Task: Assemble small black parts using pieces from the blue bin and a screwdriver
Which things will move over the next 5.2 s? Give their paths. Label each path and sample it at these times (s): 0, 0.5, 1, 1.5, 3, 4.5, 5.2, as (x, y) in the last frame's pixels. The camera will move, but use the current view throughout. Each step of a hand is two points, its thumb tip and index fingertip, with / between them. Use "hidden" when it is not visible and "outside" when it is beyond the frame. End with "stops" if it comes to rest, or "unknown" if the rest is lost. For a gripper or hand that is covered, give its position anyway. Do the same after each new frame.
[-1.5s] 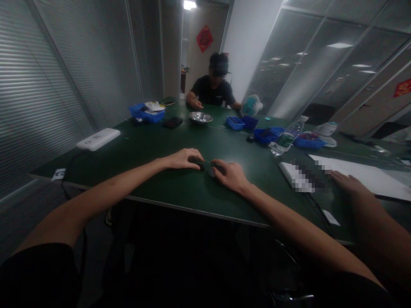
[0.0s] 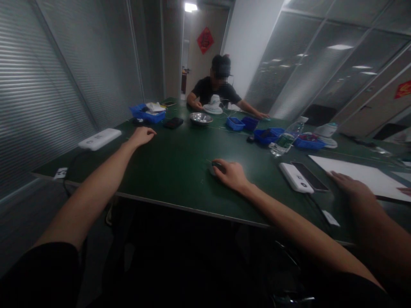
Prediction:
small black plastic part: (150, 133) (149, 132) (147, 132) (148, 132) (200, 163) (200, 162) (194, 156)
left hand: (154, 137)/(156, 136) (151, 135)/(154, 133) (152, 135)/(153, 133) (151, 135)/(154, 133) (200, 165)/(203, 164) (202, 169)/(209, 161) (195, 160)/(202, 156)

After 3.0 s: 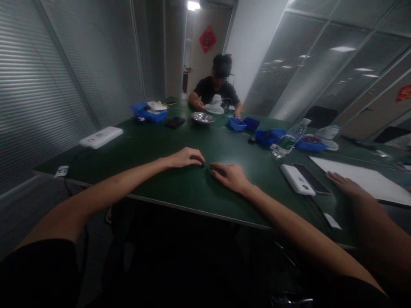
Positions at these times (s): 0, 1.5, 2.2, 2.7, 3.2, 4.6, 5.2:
small black plastic part: (201, 163) (201, 163) (196, 156) (150, 132) stops
left hand: (202, 165)/(205, 164) (204, 169)/(210, 162) (196, 160)/(203, 156) (152, 137)/(156, 134) stops

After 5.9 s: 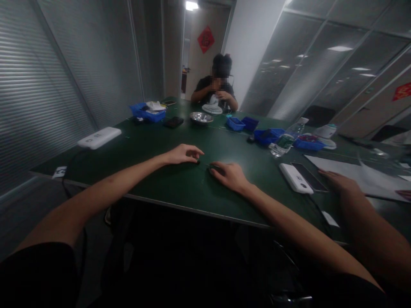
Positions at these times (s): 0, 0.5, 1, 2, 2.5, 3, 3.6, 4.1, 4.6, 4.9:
small black plastic part: (196, 160) (199, 162) (199, 163) (199, 162) (166, 136) (141, 130) stops
left hand: (196, 162)/(203, 155) (199, 165)/(207, 158) (199, 165)/(207, 158) (198, 164)/(205, 156) (168, 140)/(171, 135) (144, 134)/(144, 131) stops

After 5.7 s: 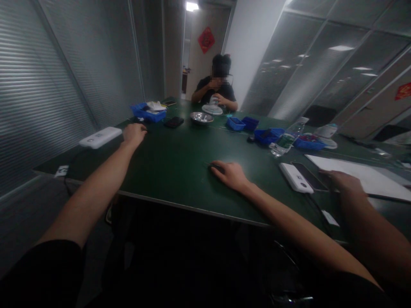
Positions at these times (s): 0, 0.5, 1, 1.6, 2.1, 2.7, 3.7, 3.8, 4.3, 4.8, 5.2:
small black plastic part: (143, 129) (144, 131) (146, 132) (172, 137) (194, 158) (192, 157) (192, 158) (193, 158) (196, 161) stops
left hand: (148, 133)/(146, 130) (147, 131)/(147, 131) (150, 133)/(148, 133) (176, 140)/(176, 139) (195, 164)/(199, 159) (193, 161)/(195, 159) (193, 162)/(196, 160) (194, 163)/(196, 161) (198, 167)/(199, 164) stops

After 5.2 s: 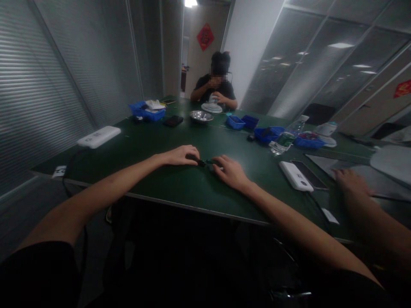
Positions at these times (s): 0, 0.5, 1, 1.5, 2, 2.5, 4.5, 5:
small black plastic part: (196, 159) (196, 159) (196, 161) (181, 144) (154, 133) hidden (145, 131) (144, 130)
left hand: (197, 165)/(199, 163) (197, 165)/(201, 162) (198, 165)/(204, 164) (182, 146)/(184, 144) (157, 134)/(155, 132) (146, 130)/(142, 133) (143, 129)/(143, 130) (144, 127)/(144, 125)

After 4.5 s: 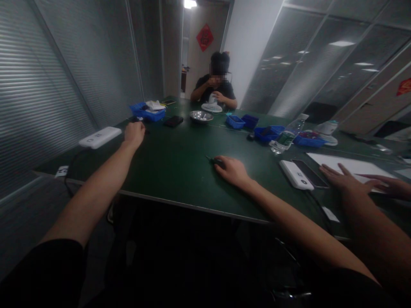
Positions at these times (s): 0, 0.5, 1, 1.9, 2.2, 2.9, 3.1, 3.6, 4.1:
small black plastic part: (145, 131) (145, 130) (145, 131) (145, 131) (144, 131) (154, 134) (173, 139) (199, 158) (197, 158)
left hand: (143, 130)/(144, 130) (144, 127)/(145, 126) (144, 127)/(144, 126) (145, 132)/(144, 132) (144, 132)/(145, 131) (155, 135)/(154, 134) (174, 142)/(176, 141) (196, 158)/(203, 158) (194, 158)/(201, 158)

